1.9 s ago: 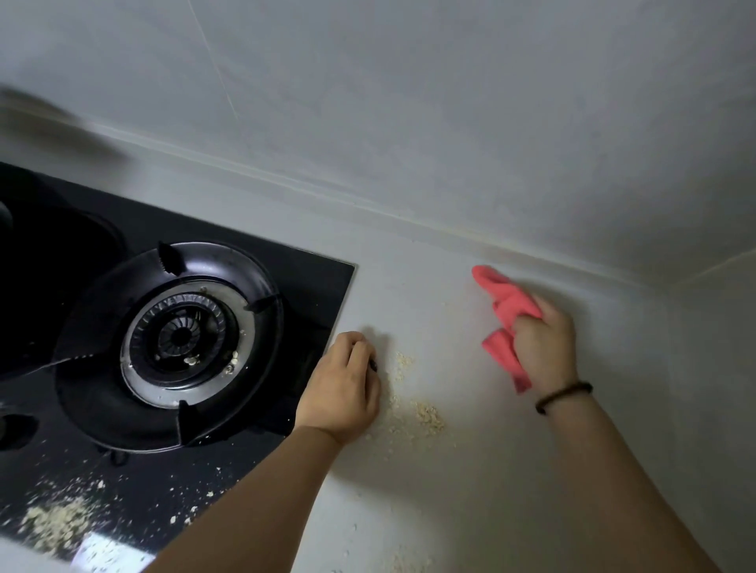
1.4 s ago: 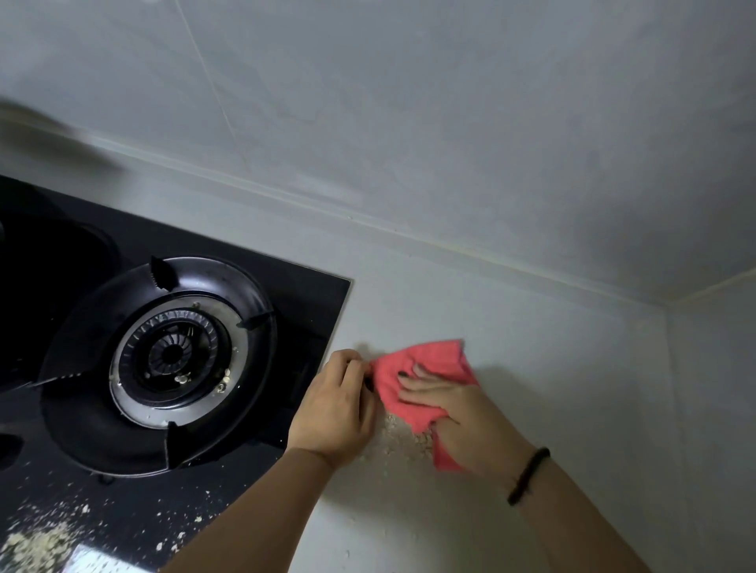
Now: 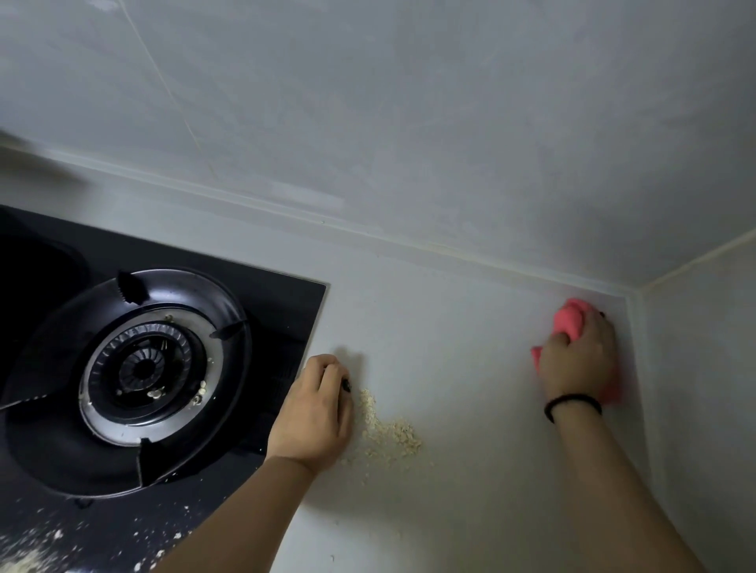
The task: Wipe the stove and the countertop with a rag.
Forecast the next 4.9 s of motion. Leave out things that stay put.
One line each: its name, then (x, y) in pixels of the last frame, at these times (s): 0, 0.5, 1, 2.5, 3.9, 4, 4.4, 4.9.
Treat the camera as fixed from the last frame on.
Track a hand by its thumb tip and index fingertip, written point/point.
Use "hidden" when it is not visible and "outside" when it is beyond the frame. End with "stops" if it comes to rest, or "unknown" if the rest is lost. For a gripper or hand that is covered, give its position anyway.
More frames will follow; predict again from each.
pink cleaning rag: (574, 343) (452, 399) (480, 362) (356, 346) (208, 541) (233, 514) (204, 513) outside
left hand: (343, 391)/(345, 388) (342, 390)/(344, 388) (340, 391)/(342, 388) (153, 556)/(172, 550) (15, 551)/(32, 544) (4, 553)/(24, 545) outside outside
right hand: (564, 339)/(572, 311) (448, 420)/(423, 387) (459, 377)/(443, 340) (331, 376)/(320, 325) (232, 549)/(160, 517) (244, 489)/(205, 449) (160, 558)/(162, 484) outside/(152, 562)

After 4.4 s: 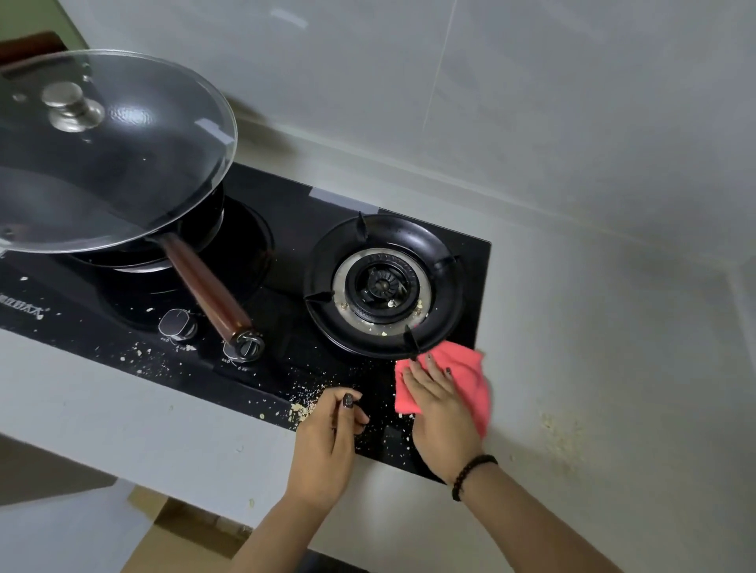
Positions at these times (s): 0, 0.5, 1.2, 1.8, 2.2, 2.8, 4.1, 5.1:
pink cleaning rag: (449, 380) (480, 406) (508, 420) (683, 409) (592, 414) (710, 560) (578, 464) (626, 540)
left hand: (345, 403)/(364, 398) (347, 393)/(365, 392) (423, 457)/(445, 454) (447, 510)/(469, 510) (428, 514)/(452, 515) (493, 515)/(512, 519) (472, 526)/(493, 528) outside/(434, 568)
right hand: (423, 407)/(405, 365) (483, 408)/(453, 390) (490, 457)/(460, 418) (691, 414)/(660, 402) (582, 447)/(547, 410) (711, 565)/(701, 541) (556, 471)/(546, 430) (630, 546)/(608, 489)

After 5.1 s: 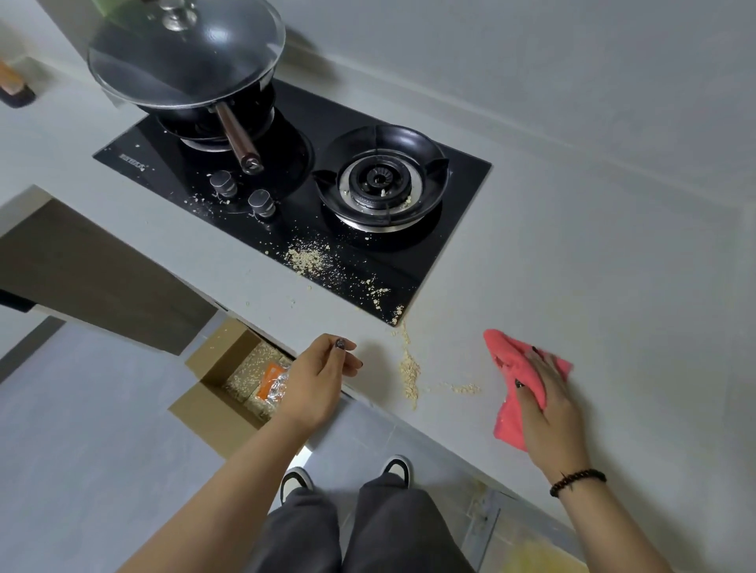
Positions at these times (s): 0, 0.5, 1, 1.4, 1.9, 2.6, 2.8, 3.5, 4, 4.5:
pink cleaning rag: (522, 380) (473, 379) (406, 364) (352, 340) (284, 300) (175, 274) (155, 281) (155, 308) (149, 298) (136, 298)
left hand: (334, 347)/(353, 350) (296, 346)/(314, 350) (251, 334)/(264, 346) (222, 329)/(231, 339) (184, 304)/(198, 310) (115, 299)/(128, 299) (106, 302)/(114, 300) (110, 309)/(120, 308) (110, 315)/(136, 321) (123, 290)/(135, 286)
right hand: (519, 377)/(523, 347) (452, 388)/(475, 365) (388, 354)/(426, 350) (337, 329)/(369, 326) (271, 292)/(300, 283) (160, 275)/(177, 253) (148, 276)/(163, 259) (159, 316)/(162, 287) (150, 309)/(154, 287) (148, 294)/(134, 283)

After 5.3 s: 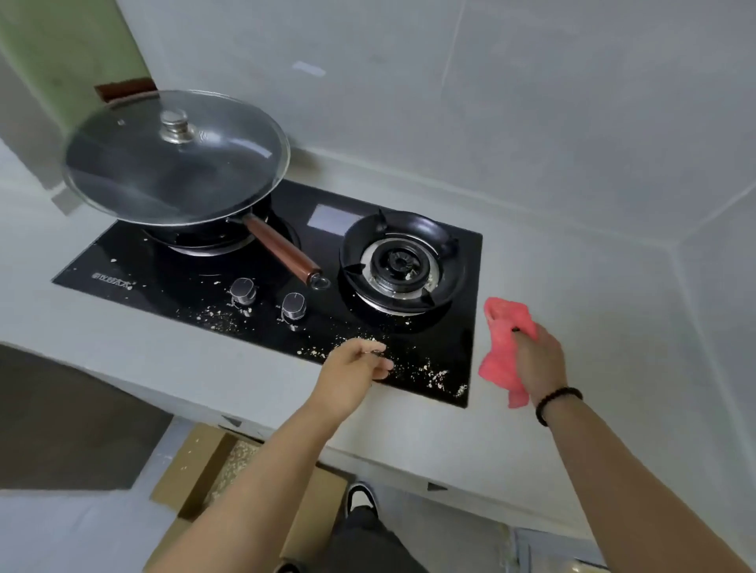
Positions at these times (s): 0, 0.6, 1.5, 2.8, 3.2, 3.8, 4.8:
pink cleaning rag: (506, 348) (431, 357) (482, 315) (382, 328) (350, 329) (333, 337) (354, 367)
left hand: (372, 356)/(386, 349) (378, 318)/(389, 311) (338, 330)/(354, 321) (288, 352)/(304, 341) (257, 361)/(275, 351) (246, 364)/(265, 355) (293, 346)/(312, 337)
right hand: (511, 330)/(501, 327) (413, 377)/(408, 344) (456, 330)/(464, 306) (355, 335)/(362, 304) (349, 341)/(342, 298) (319, 354)/(305, 323) (366, 362)/(347, 331)

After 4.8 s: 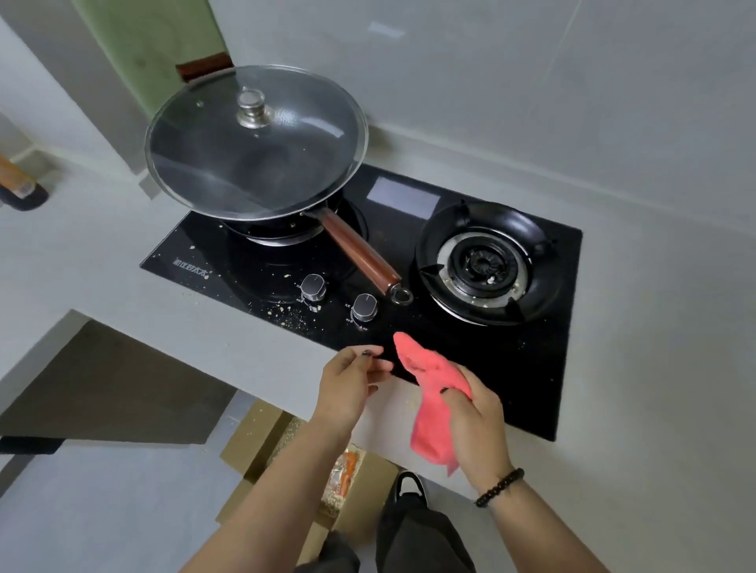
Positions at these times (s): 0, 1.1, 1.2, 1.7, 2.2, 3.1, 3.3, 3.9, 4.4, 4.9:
pink cleaning rag: (433, 396) (520, 393) (522, 392) (601, 302) (576, 375) (553, 359) (498, 380) (593, 355) (444, 433) (590, 475)
left hand: (364, 360)/(384, 352) (441, 348)/(457, 339) (444, 346)/(460, 338) (439, 358)/(456, 349) (440, 344)/(458, 335) (416, 344)/(434, 338) (426, 351)/(442, 344) (414, 361)/(432, 354) (399, 347)/(416, 342) (349, 368)/(367, 363)
right hand: (446, 390)/(427, 356) (512, 423)/(472, 394) (511, 416)/(479, 383) (590, 305)/(575, 277) (569, 409)/(537, 364) (518, 363)/(521, 330) (480, 406)/(455, 380) (565, 360)/(559, 325) (419, 449)/(404, 411) (596, 454)/(592, 416)

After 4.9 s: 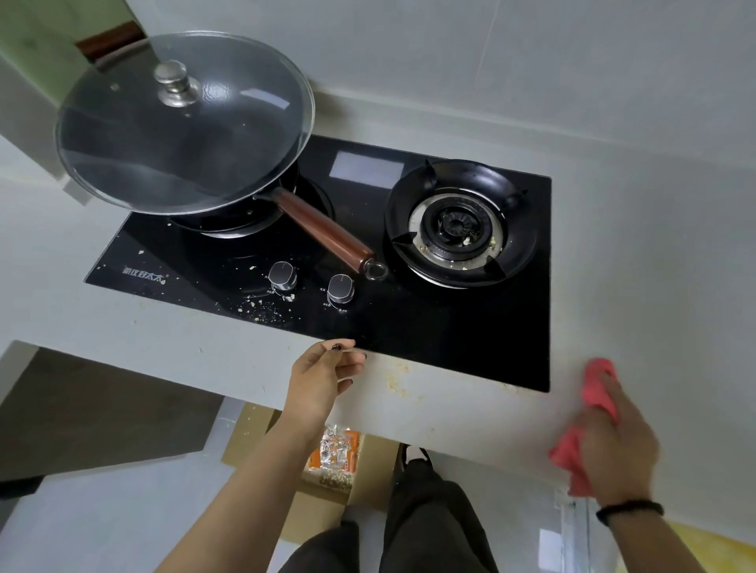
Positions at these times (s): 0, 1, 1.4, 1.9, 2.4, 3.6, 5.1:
pink cleaning rag: (591, 419) (425, 408) (313, 401) (364, 405) (394, 403) (494, 426) (444, 436)
left hand: (337, 353)/(355, 344) (217, 406)/(237, 397) (212, 413)/(233, 403) (206, 399)/(223, 388) (291, 382)/(312, 373) (357, 365)/(376, 360) (285, 386)/(303, 377)
right hand: (595, 398)/(587, 362) (393, 410)/(399, 367) (290, 423)/(269, 389) (370, 407)/(339, 375) (389, 416)/(363, 385) (463, 416)/(487, 396) (435, 408)/(455, 382)

